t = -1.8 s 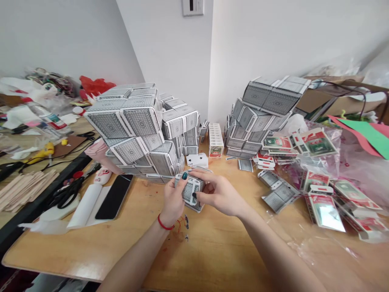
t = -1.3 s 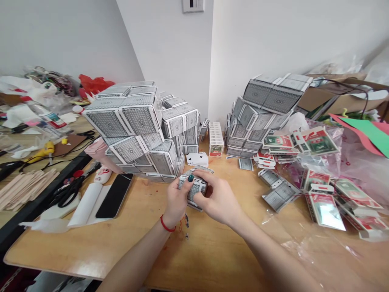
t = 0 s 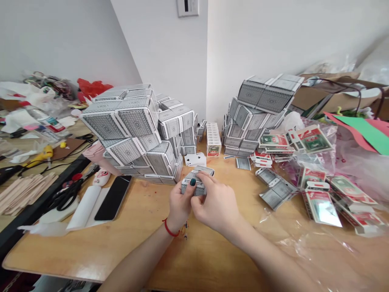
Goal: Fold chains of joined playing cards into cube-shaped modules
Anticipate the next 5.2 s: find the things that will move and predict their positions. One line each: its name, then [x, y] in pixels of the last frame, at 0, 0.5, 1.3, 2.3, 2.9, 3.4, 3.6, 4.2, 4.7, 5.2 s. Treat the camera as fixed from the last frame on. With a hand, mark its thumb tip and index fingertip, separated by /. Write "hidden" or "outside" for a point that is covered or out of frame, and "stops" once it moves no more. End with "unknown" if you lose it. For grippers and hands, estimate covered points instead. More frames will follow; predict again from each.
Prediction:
L-shaped playing card box module: [196, 182] [194, 190] [192, 193] [193, 193] [195, 186] [194, 188] stops
left hand: [196, 181]/[197, 183] [187, 177]/[188, 179] [181, 174]/[189, 176] [181, 173]/[185, 181] [188, 173]/[189, 173] [182, 171]/[189, 178] [184, 172]/[190, 177] [188, 174]/[191, 174] [191, 173]/[193, 176] [184, 172]/[187, 171]
right hand: [198, 198]/[196, 176] [198, 194]/[190, 177] [194, 192]/[200, 184] [194, 189]/[202, 186] [197, 193]/[201, 180] [197, 194]/[200, 179] [198, 195]/[201, 179] [197, 192]/[204, 181] [201, 198]/[204, 182] [197, 183]/[203, 177]

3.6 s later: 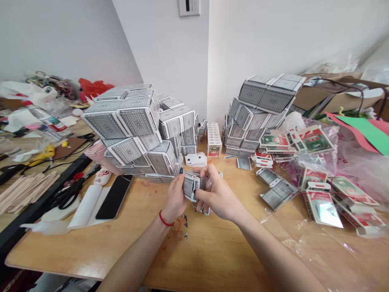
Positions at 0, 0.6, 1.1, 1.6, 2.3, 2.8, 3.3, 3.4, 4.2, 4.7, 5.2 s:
L-shaped playing card box module: [194, 188] [197, 188] [197, 189] [195, 191] [198, 193] [200, 195] [202, 196] [202, 197] [206, 187] stops
left hand: [184, 172]/[191, 177] [189, 174]/[191, 174] [191, 173]/[193, 176] [184, 172]/[188, 171] [195, 180]/[190, 180] [193, 181]/[191, 181] [190, 176]/[191, 160] [186, 172]/[192, 159] [203, 178]/[206, 160] [208, 187]/[205, 162] [199, 179]/[200, 163]
right hand: [198, 194]/[202, 179] [198, 192]/[204, 181] [201, 198]/[204, 182] [197, 182]/[204, 177] [199, 185]/[205, 181] [201, 186]/[205, 185] [202, 190]/[200, 173] [201, 187]/[196, 168] [209, 178]/[205, 166] [208, 178]/[201, 169] [209, 178]/[202, 161]

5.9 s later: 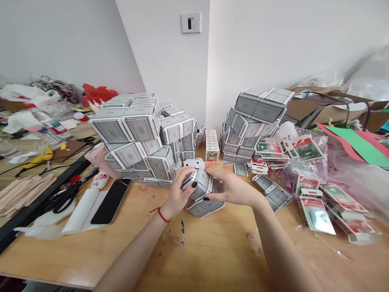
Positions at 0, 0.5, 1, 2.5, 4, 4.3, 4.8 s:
L-shaped playing card box module: [204, 195] [204, 195] [205, 189] [204, 187] [213, 188] [213, 190] [212, 192]
left hand: [195, 184]/[197, 172] [197, 186]/[197, 175] [186, 179]/[190, 170] [199, 187]/[202, 178] [206, 193]/[206, 178] [209, 203]/[208, 182] [217, 218]/[214, 189]
right hand: [208, 198]/[203, 172] [207, 194]/[201, 173] [214, 195]/[207, 174] [210, 184]/[211, 171] [221, 201]/[224, 182] [227, 181]/[223, 176] [223, 180]/[217, 180]

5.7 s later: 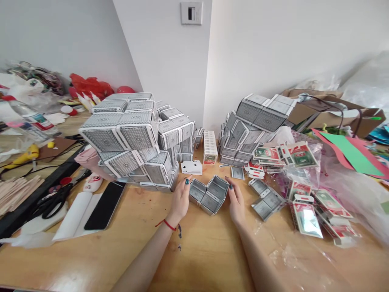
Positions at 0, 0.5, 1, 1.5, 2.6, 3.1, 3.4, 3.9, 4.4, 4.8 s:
L-shaped playing card box module: [209, 195] [209, 195] [205, 199] [206, 199] [217, 206] [218, 207] [216, 205] [206, 209] [207, 211] [205, 202]
left hand: [188, 182]/[195, 178] [192, 189]/[193, 181] [203, 214]/[189, 188] [202, 215]/[191, 189] [201, 193]/[209, 183] [201, 190]/[210, 187] [201, 192]/[207, 179] [198, 189]/[205, 180] [199, 191]/[207, 183] [202, 189]/[203, 181]
right hand: [231, 188]/[227, 179] [226, 184]/[223, 178] [218, 196]/[212, 192] [215, 196]/[221, 208] [221, 191]/[215, 191] [217, 191]/[213, 190] [217, 188]/[211, 187] [213, 188]/[204, 184] [213, 191]/[203, 189] [217, 193]/[215, 175]

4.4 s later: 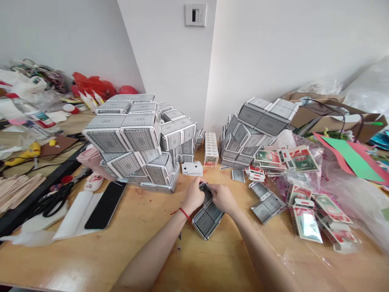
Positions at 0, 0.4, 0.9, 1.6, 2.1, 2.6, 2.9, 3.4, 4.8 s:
L-shaped playing card box module: [207, 213] [205, 204] [209, 204] [206, 206] [204, 205] [207, 207] [209, 208] [203, 201] [200, 210]
left hand: [200, 193]/[207, 185] [203, 191]/[204, 182] [202, 200]/[202, 199] [197, 193]/[198, 184] [192, 186]/[193, 188] [201, 195]/[196, 188] [203, 195]/[199, 198] [197, 187]/[201, 176] [187, 199]/[194, 189]
right hand: [213, 193]/[203, 191] [217, 195]/[215, 177] [213, 185]/[206, 185] [217, 192]/[213, 184] [208, 194]/[209, 194] [210, 195]/[214, 187] [216, 190]/[214, 188] [209, 194]/[215, 193] [207, 185]/[199, 182]

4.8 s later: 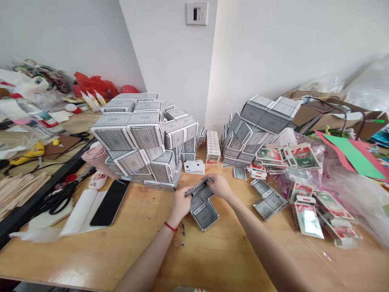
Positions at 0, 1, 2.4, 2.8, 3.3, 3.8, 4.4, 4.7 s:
L-shaped playing card box module: [203, 207] [210, 194] stops
flat chain of joined playing cards: [269, 200] [269, 200] [269, 200] [264, 201] [258, 199] [224, 205] [216, 194] [213, 189]
clear plastic wrapper: [292, 258] [276, 257] [327, 109] hidden hidden hidden hidden hidden
left hand: [189, 196]/[197, 187] [182, 197]/[186, 194] [187, 195]/[190, 196] [188, 196]/[192, 198] [191, 202]/[193, 198] [206, 194]/[210, 187] [219, 199]/[216, 190] [210, 197]/[212, 186]
right hand: [209, 183]/[201, 180] [270, 250]/[261, 224] [324, 116]/[328, 113] [262, 192]/[267, 194] [258, 186]/[250, 182] unknown

